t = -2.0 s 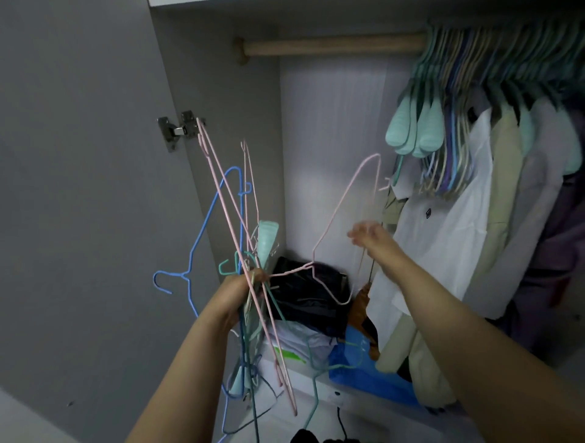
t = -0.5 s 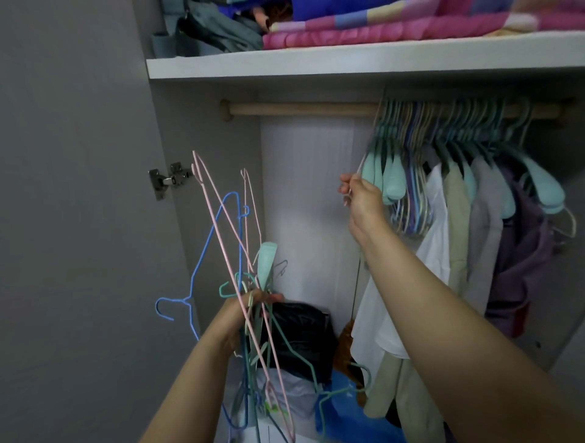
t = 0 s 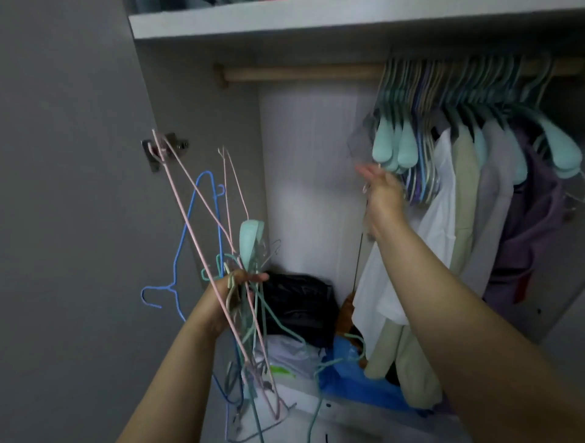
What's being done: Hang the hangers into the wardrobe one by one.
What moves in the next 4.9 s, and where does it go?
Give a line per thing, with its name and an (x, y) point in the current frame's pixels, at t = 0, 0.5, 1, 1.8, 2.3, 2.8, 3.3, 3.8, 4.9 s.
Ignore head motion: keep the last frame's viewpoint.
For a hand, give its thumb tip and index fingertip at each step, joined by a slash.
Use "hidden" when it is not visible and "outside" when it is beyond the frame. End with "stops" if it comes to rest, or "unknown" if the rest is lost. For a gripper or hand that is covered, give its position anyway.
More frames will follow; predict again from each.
bunch of assorted hangers: (239, 288) (226, 327) (200, 330) (235, 300) (249, 316) (250, 301) (259, 304) (265, 308) (279, 320)
pink wire hanger: (224, 274) (151, 309) (125, 305) (179, 274) (202, 286) (192, 271) (223, 270) (231, 280) (226, 310)
pink wire hanger: (235, 224) (247, 230) (204, 231) (220, 219) (256, 231) (228, 221) (227, 222) (232, 230) (268, 264)
left hand: (255, 277)/(268, 280) (223, 307)/(220, 312) (201, 301)/(201, 306) (236, 276)/(237, 276) (258, 300)/(262, 299) (240, 276)/(245, 276) (270, 279)/(277, 282) (272, 283)/(274, 285) (277, 299)/(278, 301)
right hand: (373, 170)/(360, 168) (304, 424)/(301, 397) (253, 423)/(253, 433) (279, 403)/(292, 400) (284, 382)/(288, 390) (291, 406)/(280, 422) (304, 431)/(293, 401) (291, 423)/(284, 406) (321, 340)/(321, 326)

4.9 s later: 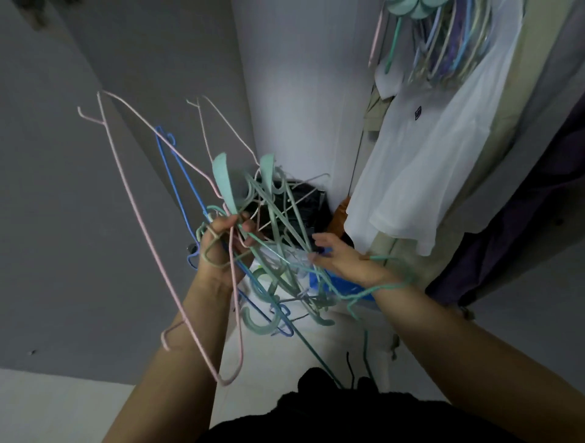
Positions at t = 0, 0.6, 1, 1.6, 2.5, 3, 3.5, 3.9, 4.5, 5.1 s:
bunch of assorted hangers: (251, 242) (233, 247) (222, 253) (235, 245) (226, 248) (218, 254) (200, 260) (204, 258) (201, 263) (202, 255)
pink wire hanger: (183, 233) (162, 222) (184, 196) (288, 163) (319, 192) (344, 200) (345, 296) (369, 277) (322, 217) (162, 292)
pink wire hanger: (233, 174) (220, 160) (211, 167) (217, 163) (197, 161) (182, 157) (152, 146) (150, 150) (148, 147) (154, 133)
left hand: (246, 218)/(251, 220) (245, 234)/(244, 238) (252, 229)/(256, 228) (264, 231)/(266, 242) (233, 230)/(240, 239) (227, 234)/(232, 245) (213, 232)/(217, 240) (216, 236)/(218, 246) (212, 238)/(215, 247) (226, 222)/(234, 213)
right hand: (305, 256)/(307, 240) (282, 199)/(279, 196) (216, 176)/(221, 185) (298, 100)/(279, 92) (303, 156)/(280, 150) (349, 154)/(332, 142) (334, 244)/(316, 238) (389, 225)/(379, 209) (395, 192)/(380, 176) (211, 216)/(273, 161)

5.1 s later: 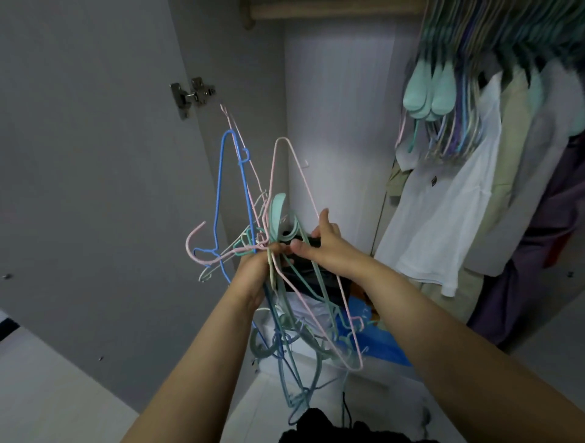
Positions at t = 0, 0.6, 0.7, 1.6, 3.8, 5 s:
bunch of assorted hangers: (267, 274) (271, 259) (272, 251) (276, 212) (265, 265) (268, 268)
pink wire hanger: (302, 251) (304, 237) (308, 233) (383, 65) (386, 121) (386, 121)
pink wire hanger: (249, 183) (254, 173) (255, 169) (266, 136) (297, 185) (278, 182)
white wire hanger: hidden hidden hidden hidden (313, 222) (296, 222)
left hand: (290, 248)/(292, 244) (286, 233)/(293, 232) (286, 230)/(292, 230) (289, 194)/(295, 199) (275, 249)/(281, 247) (277, 255)/(273, 263)
right hand: (287, 238)/(324, 207) (279, 264)/(315, 204) (285, 249)/(318, 194) (382, 40)/(370, 71) (321, 264)/(341, 280) (333, 280)/(341, 291)

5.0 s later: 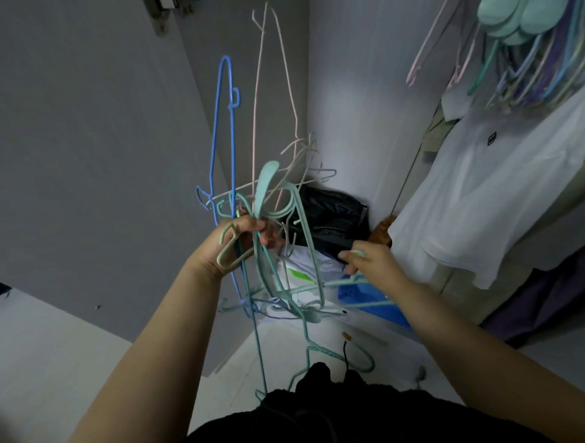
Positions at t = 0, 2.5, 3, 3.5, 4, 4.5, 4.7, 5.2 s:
bunch of assorted hangers: (258, 242) (294, 243) (289, 246) (296, 263) (309, 265) (298, 250) (297, 246) (297, 261)
pink wire hanger: (276, 132) (288, 126) (289, 136) (305, 156) (339, 150) (322, 138) (329, 137) (347, 144)
white wire hanger: (297, 187) (348, 193) (342, 191) (336, 204) hidden hidden hidden (342, 201)
left hand: (270, 228)/(266, 236) (295, 228)/(302, 216) (296, 227)/(291, 216) (313, 251)/(305, 241) (332, 256)/(327, 241) (319, 236)/(310, 219) (315, 233)/(315, 206) (319, 249)/(317, 235)
right hand: (341, 252)/(349, 264) (348, 277)/(344, 274) (346, 268)/(349, 274) (337, 293)/(339, 303) (284, 161)/(310, 151) (305, 159)/(303, 127) (316, 149)/(319, 121) (329, 102)/(328, 102)

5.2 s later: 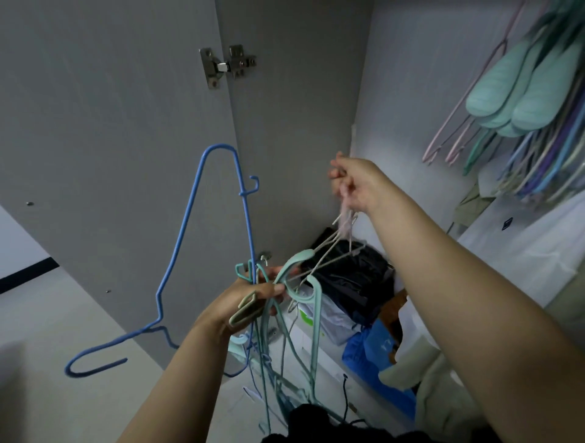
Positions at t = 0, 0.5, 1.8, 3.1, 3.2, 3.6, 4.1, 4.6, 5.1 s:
bunch of assorted hangers: (265, 297) (246, 298) (205, 279) (191, 285) (187, 282) (201, 274) (200, 271) (243, 237) (234, 214)
pink wire hanger: (347, 199) (354, 199) (308, 194) (268, 224) (289, 250) (280, 281) (326, 259) (380, 94) (427, 77)
white wire hanger: (324, 251) (285, 228) (251, 208) (202, 286) (207, 283) (222, 269) (224, 267) (275, 240) (284, 222)
left hand: (286, 291)/(296, 278) (270, 296)/(276, 287) (206, 261)/(233, 231) (219, 266)/(227, 259) (210, 260)/(214, 254) (218, 240)/(217, 240) (216, 236)/(221, 236) (271, 199)/(266, 200) (245, 173)/(260, 177)
right hand: (337, 159)/(334, 159) (366, 190)/(357, 179) (338, 217)/(347, 227) (275, 203)/(271, 211) (313, 235)/(297, 219) (304, 271)/(296, 273) (375, 253)/(373, 259) (384, 126)/(399, 94) (428, 95)/(420, 72)

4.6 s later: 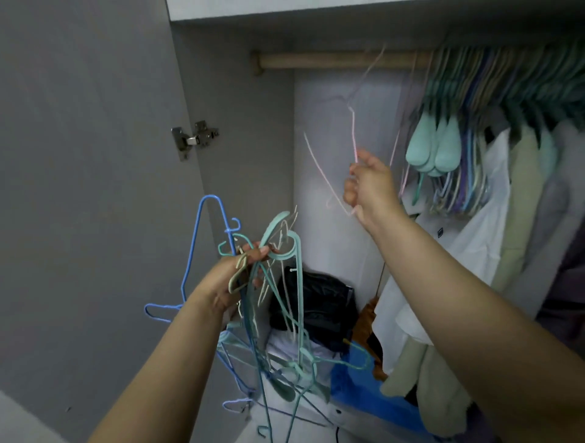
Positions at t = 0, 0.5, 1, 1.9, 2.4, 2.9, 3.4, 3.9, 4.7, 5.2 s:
bunch of assorted hangers: (254, 292) (248, 273) (231, 304) (213, 318) (223, 319) (226, 321) (212, 336) (222, 323) (219, 320) (239, 302)
pink wire hanger: (346, 155) (367, 138) (388, 160) stops
white wire hanger: (285, 288) (295, 269) (281, 285) (298, 258) (329, 263) (308, 288) (345, 273) (324, 322) (317, 324) (326, 311)
left hand: (272, 251)/(268, 253) (256, 234)/(261, 234) (230, 263)/(241, 266) (210, 289)/(223, 287) (226, 295)/(244, 289) (237, 286)/(241, 278) (215, 298)/(224, 289) (221, 289)/(232, 278) (221, 286)/(231, 276) (255, 259)/(256, 257)
right hand: (353, 178)/(355, 153) (369, 150)/(360, 135) (303, 257)/(316, 245) (304, 255)/(310, 275) (334, 250)/(334, 277) (315, 261)/(313, 279) (362, 197)/(352, 217) (333, 236)/(323, 248) (333, 251)/(323, 260) (303, 324)/(322, 307)

